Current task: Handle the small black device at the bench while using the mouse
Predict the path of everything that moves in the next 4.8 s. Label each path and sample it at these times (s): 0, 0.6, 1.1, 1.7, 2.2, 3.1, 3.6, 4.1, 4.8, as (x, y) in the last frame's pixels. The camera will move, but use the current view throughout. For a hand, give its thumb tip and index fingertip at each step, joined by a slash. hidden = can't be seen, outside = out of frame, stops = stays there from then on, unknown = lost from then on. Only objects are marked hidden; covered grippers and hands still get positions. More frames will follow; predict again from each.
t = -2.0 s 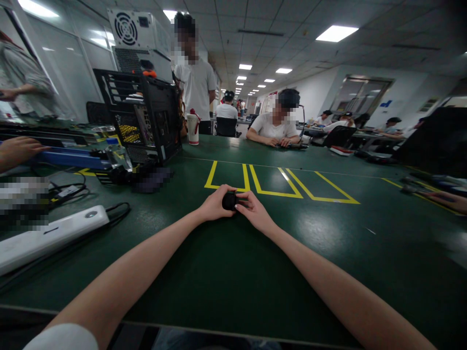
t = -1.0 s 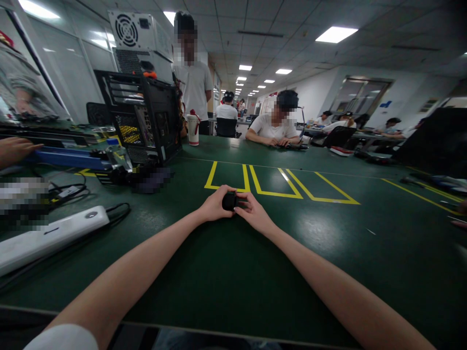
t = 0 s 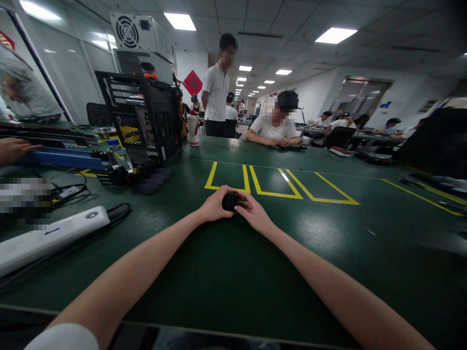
right hand: (237, 208)/(236, 195) (237, 208)/(236, 195) (238, 209)/(237, 200) (238, 208)/(236, 200) (238, 209)/(236, 199) (238, 209)/(236, 195) (239, 209)/(236, 197) (239, 211)/(238, 199) (246, 208)/(247, 197)

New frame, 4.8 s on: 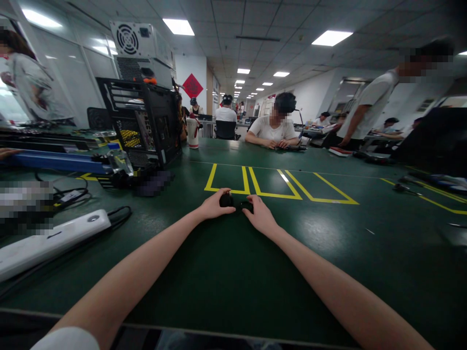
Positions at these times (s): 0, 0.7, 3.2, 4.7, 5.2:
small black device: (231, 202) (251, 308) hidden hidden (147, 185)
left hand: (234, 210)/(231, 190) (241, 331)/(258, 273) unknown
right hand: (245, 209)/(246, 198) (262, 320)/(251, 281) (380, 279)/(384, 270) (373, 279)/(375, 269) unknown

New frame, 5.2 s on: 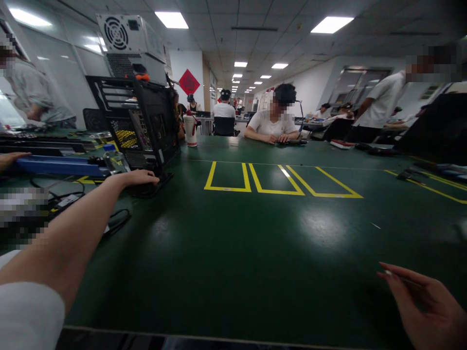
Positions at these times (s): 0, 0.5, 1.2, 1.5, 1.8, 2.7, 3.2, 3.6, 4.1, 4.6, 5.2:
small black device: (144, 186) (161, 157) (234, 203) (230, 206) stops
left hand: (158, 179)/(155, 180) (180, 173)/(180, 167) (238, 217)/(237, 192) (198, 186)/(191, 171) (160, 191)/(139, 178) (153, 197)/(149, 181) (155, 196)/(151, 176) (157, 202)/(144, 173) (151, 191)/(145, 174) (155, 196)/(143, 175) (148, 187)/(144, 176)

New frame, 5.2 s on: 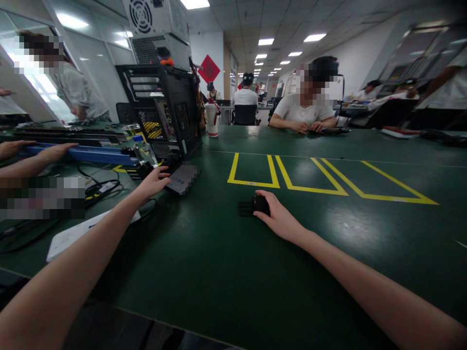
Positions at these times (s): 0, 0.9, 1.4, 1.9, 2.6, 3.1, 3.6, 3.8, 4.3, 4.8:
small black device: (258, 205) (258, 205) (258, 205) (259, 205) (258, 204) (274, 200) (279, 201) (275, 201) (272, 203) (274, 205)
left hand: (173, 180)/(169, 168) (171, 183)/(173, 171) (170, 182)/(172, 171) (172, 178)/(173, 171) (181, 178)/(171, 174) (281, 213)/(274, 190) (286, 212)/(283, 187) (281, 213)/(283, 188) (278, 216)/(281, 190) (279, 220)/(283, 193)
right hand: (259, 212)/(257, 192) (258, 212)/(256, 192) (258, 212)/(256, 192) (258, 212)/(257, 192) (258, 212)/(257, 192) (275, 211)/(276, 184) unknown

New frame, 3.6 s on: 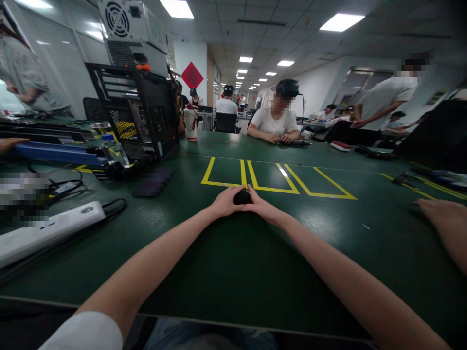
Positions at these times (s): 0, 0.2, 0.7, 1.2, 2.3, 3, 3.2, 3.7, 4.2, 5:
small black device: (242, 197) (238, 198) (236, 199) (236, 200) stops
left hand: (247, 207)/(246, 185) (243, 207)/(246, 187) (239, 210)/(244, 188) (239, 213)/(243, 190) stops

